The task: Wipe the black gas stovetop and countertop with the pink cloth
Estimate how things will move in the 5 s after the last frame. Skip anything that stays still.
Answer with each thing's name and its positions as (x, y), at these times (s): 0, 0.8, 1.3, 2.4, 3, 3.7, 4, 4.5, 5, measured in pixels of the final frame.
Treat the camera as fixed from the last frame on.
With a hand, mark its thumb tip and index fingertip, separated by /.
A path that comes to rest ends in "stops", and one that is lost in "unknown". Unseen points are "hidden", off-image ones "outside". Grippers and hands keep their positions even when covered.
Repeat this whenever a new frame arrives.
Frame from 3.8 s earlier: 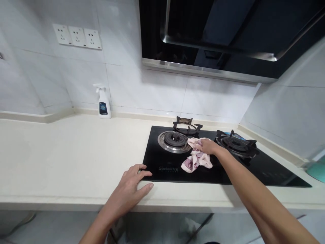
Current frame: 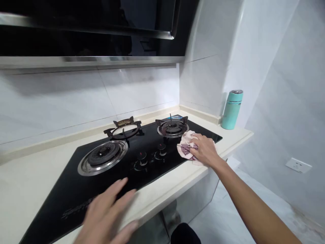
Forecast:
pink cloth: (189, 146) (214, 146) (229, 148) (164, 208) outside outside outside (135, 229) (139, 207)
left hand: (126, 223)/(131, 195) (182, 185)/(185, 168) (178, 187)/(185, 169) outside/(151, 230) outside outside outside (116, 215)/(113, 190) (169, 216)/(158, 186)
right hand: (191, 147)/(189, 143) (214, 148)/(215, 145) (229, 151)/(230, 145) (153, 224)/(159, 204) (154, 242)/(157, 218) outside outside (159, 203)/(157, 191) (173, 183)/(168, 172)

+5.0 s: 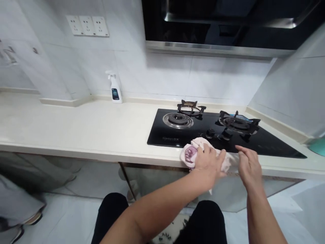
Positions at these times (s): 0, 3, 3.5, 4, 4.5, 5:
pink cloth: (201, 156) hidden (158, 178) (168, 177) (157, 170) (213, 175)

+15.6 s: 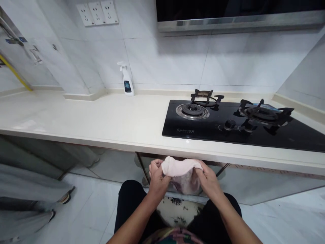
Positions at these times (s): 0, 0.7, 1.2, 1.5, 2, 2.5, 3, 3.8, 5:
pink cloth: (181, 172) (177, 172) (179, 154) (187, 148) (178, 117) (180, 141) (178, 141) (183, 143) (171, 130)
left hand: (171, 172)/(170, 168) (172, 158)/(173, 147) (161, 121)/(167, 122) (143, 89)/(144, 94) (146, 61)/(148, 66) (141, 139)/(144, 137) (152, 126)/(150, 127) (189, 145)/(189, 129) (184, 128)/(179, 117)
right hand: (196, 169)/(189, 161) (190, 155)/(184, 152) (215, 169)/(207, 163) (240, 125)/(234, 127) (217, 66)/(214, 72) (225, 140)/(230, 149) (205, 131)/(208, 133) (228, 134)/(225, 136) (214, 148)/(212, 137)

